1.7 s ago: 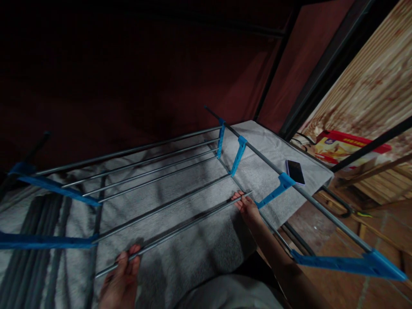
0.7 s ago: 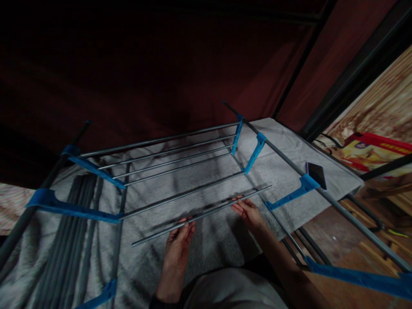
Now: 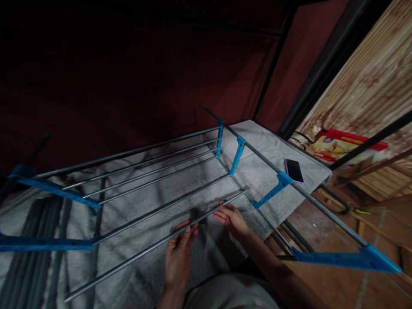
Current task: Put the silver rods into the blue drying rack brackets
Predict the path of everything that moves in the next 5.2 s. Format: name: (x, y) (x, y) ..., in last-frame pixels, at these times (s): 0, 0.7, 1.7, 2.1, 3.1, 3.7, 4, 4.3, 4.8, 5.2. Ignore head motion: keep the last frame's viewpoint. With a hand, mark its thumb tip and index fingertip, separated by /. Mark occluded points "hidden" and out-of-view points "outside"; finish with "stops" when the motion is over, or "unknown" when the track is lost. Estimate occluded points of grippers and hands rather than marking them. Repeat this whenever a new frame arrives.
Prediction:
silver metal rod: (187, 226) (162, 227) (137, 219) (128, 215) (144, 152) (173, 183) (174, 199) (174, 207) (173, 223) (175, 230)
left hand: (190, 227)/(186, 226) (178, 221)/(174, 221) (183, 213)/(177, 211) (194, 212)/(187, 208) (174, 221)/(173, 215) (161, 233)/(162, 232) (158, 241)/(158, 241) (159, 244)/(159, 243) (158, 250)/(161, 246) (161, 250)/(163, 247)
right hand: (219, 207)/(220, 205) (230, 200)/(233, 202) (229, 207)/(231, 205) (224, 214)/(225, 214) (208, 228)/(209, 227) (209, 227)/(209, 226) (209, 226)/(210, 225) (211, 220)/(212, 220) (216, 212)/(217, 212) (219, 207)/(220, 208)

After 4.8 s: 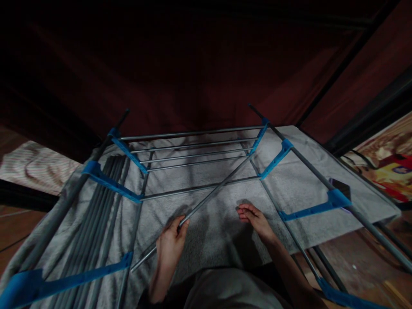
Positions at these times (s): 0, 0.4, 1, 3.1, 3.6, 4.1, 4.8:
silver metal rod: (200, 204) (201, 211) (204, 215) (222, 207) (222, 206) (220, 205) (218, 205)
left hand: (185, 221)/(187, 219) (187, 222)/(188, 221) (190, 225)/(192, 224) (169, 223)/(176, 211) (170, 222)/(177, 211) (168, 221)/(175, 211) (165, 219)/(168, 211)
right hand: (241, 208)/(240, 209) (246, 204)/(244, 205) (256, 198)/(255, 200) unknown

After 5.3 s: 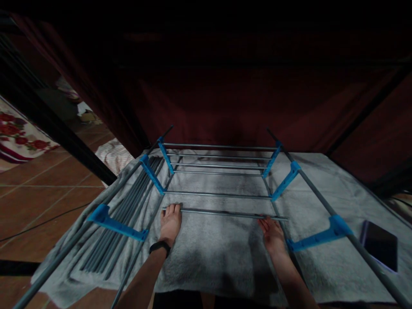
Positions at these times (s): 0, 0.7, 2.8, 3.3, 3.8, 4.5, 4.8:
silver metal rod: (223, 213) (225, 213) (219, 209) (222, 212) (221, 211) (203, 210) (201, 210)
left hand: (177, 212)/(180, 208) (175, 213)/(180, 210) (188, 203)/(187, 207) (183, 205)/(181, 206) (178, 207)/(175, 208) (192, 210)/(190, 210) (192, 211)/(188, 212)

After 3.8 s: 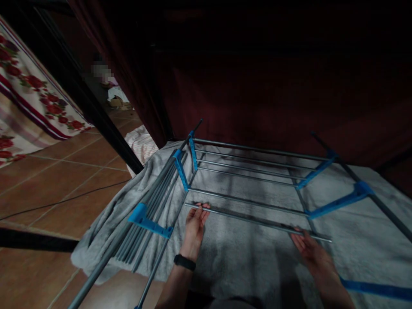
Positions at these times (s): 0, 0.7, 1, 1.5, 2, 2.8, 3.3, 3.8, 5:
silver metal rod: (250, 219) (229, 214) (228, 214) (227, 214) (229, 215) (242, 219) (251, 219) (260, 222) (271, 225)
left hand: (203, 207)/(200, 207) (217, 212)/(214, 212) (217, 213)/(213, 214) (222, 215)/(217, 215) (221, 214)/(218, 217) (223, 215)/(220, 217) (202, 210)/(205, 209) (210, 211)/(212, 210) (216, 212)/(214, 212)
right hand: (304, 235)/(305, 235) (295, 230)/(295, 233) (300, 229)/(302, 235) (300, 227)/(300, 234) (295, 227)/(299, 236) (289, 229)/(291, 233) (297, 227)/(301, 234) (287, 228)/(291, 230) (288, 232)/(289, 231)

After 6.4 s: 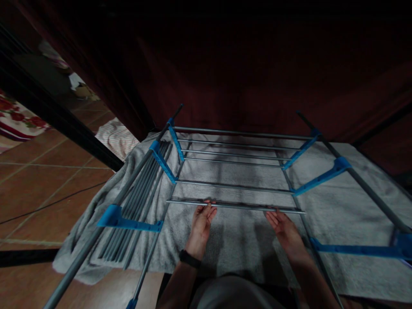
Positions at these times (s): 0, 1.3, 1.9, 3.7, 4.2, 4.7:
silver metal rod: (234, 206) (214, 139) (250, 190) (233, 203) (237, 203) (239, 204)
left hand: (212, 204)/(207, 205) (251, 195)/(246, 189) (217, 201)/(226, 195) unknown
right hand: (276, 210)/(277, 213) (252, 211)/(249, 211) (269, 209)/(267, 207) (289, 215)/(291, 217) stops

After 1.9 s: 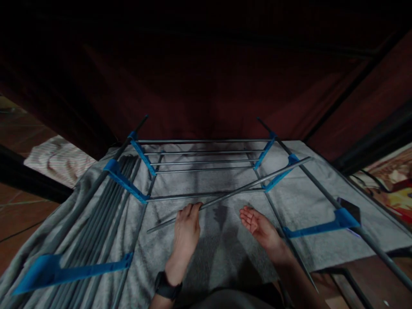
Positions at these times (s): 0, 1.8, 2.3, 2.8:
silver metal rod: (227, 196) (214, 212) (217, 211) (219, 212)
right hand: (246, 211)/(245, 209) (264, 212)/(266, 214) stops

